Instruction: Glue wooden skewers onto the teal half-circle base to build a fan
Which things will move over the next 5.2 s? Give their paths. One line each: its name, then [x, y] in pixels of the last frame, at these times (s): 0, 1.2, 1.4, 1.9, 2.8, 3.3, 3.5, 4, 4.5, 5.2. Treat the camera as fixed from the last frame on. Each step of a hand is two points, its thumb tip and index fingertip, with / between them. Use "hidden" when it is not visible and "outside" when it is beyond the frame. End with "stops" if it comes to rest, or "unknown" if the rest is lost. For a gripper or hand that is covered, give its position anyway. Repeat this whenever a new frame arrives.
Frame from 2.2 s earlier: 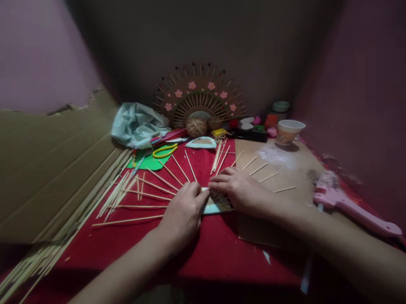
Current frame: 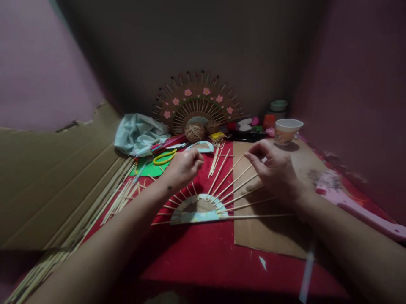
pink hot glue gun: [348, 201] [348, 201] [348, 201] [336, 196] [203, 201] [211, 200] [206, 201] [203, 202] [203, 203] [208, 205]
wooden skewer: hidden [197, 145] [186, 146] [191, 161] [180, 154] [183, 155] stops
left hand: [201, 163]/[201, 167] [190, 168]/[191, 158] [194, 170]/[193, 167] [196, 172]/[192, 177] [186, 164]/[182, 173] [188, 167]/[184, 174] stops
right hand: [246, 153]/[250, 157] [270, 146]/[265, 152] [328, 189]/[324, 174] [348, 209]/[345, 193] [214, 202]/[204, 200] [222, 206]/[214, 198] [218, 206]/[206, 201] [218, 206]/[205, 196] [216, 206]/[206, 198] [219, 213]/[208, 199]

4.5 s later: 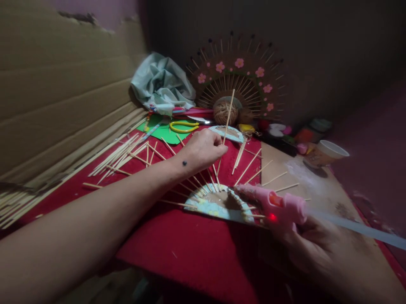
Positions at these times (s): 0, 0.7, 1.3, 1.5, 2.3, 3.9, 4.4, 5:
pink hot glue gun: [279, 207] [278, 211] [286, 209] [295, 212] [284, 212] hidden hidden [376, 226]
wooden skewer: [226, 132] [226, 133] [230, 141] [233, 147] [230, 142] [234, 150] [238, 156] [243, 158]
left hand: [222, 149]/[217, 156] [223, 149]/[218, 155] [231, 158]/[225, 164] [234, 164]/[227, 170] [229, 158]/[225, 165] [235, 168]/[228, 175] [237, 168]/[232, 175] [238, 171]/[232, 178]
right hand: [270, 212]/[246, 194] [267, 220]/[246, 196] [276, 217]/[255, 191] [276, 222]/[255, 192] [271, 220]/[250, 195] unknown

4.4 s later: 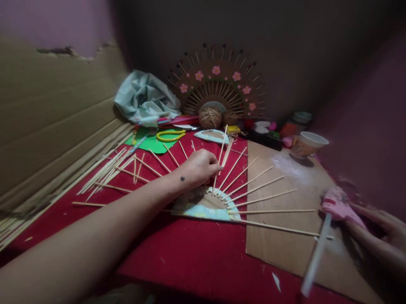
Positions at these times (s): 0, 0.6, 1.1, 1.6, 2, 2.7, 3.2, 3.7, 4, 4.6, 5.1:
pink hot glue gun: hidden [342, 207] [349, 218] stops
left hand: [222, 169]/[217, 177] [223, 172]/[218, 179] [221, 172]/[218, 177] [220, 172]/[218, 178] [212, 178]/[210, 179] [210, 190]/[209, 194] [208, 182]/[209, 184] [209, 177]/[207, 181] [208, 174]/[206, 178] stops

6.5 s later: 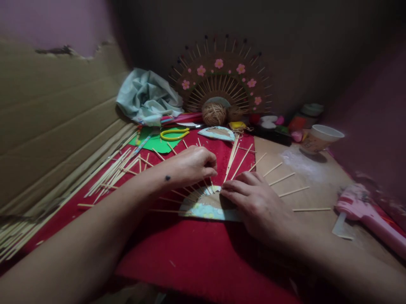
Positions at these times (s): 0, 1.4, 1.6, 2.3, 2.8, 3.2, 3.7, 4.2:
wooden skewer: hidden hidden hidden [215, 167] [215, 167] [222, 163] [225, 156] [225, 156]
left hand: [214, 172]/[211, 178] [236, 154]/[232, 151] [237, 149]/[231, 148] [216, 174]/[216, 158] [217, 172]/[219, 160] [218, 173]/[223, 163] [223, 166]/[225, 156] [224, 168]/[225, 158]
right hand: [231, 197]/[224, 202] [311, 153]/[299, 154] [306, 156]/[292, 156] [302, 154]/[290, 159] [296, 156]/[288, 160] [292, 158]/[284, 162] [288, 160]/[282, 163] [286, 162]/[280, 164]

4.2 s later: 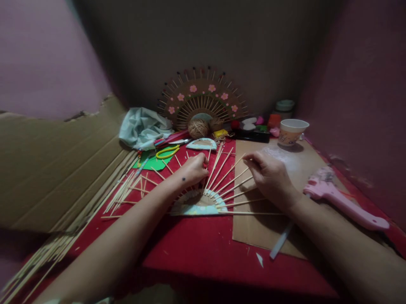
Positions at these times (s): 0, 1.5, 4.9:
pink hot glue gun: [338, 197] [338, 197] [260, 192]
wooden skewer: [207, 164] [176, 154] [168, 146]
left hand: [207, 174]/[209, 165] [177, 157]/[177, 148] [180, 152]/[179, 152]
right hand: [246, 161]/[244, 163] [205, 148]/[209, 145] [220, 198]/[212, 195]

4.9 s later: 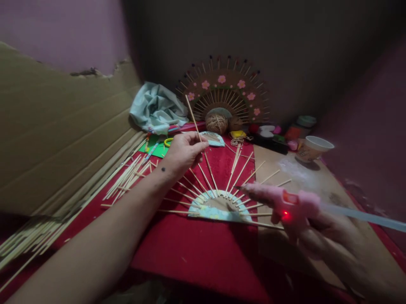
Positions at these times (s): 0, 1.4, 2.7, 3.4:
pink hot glue gun: [289, 204] [259, 205] [259, 203] [262, 205]
right hand: [281, 211]/[255, 202] [256, 218]/[240, 196] [258, 209]/[237, 195] [257, 213]/[239, 195]

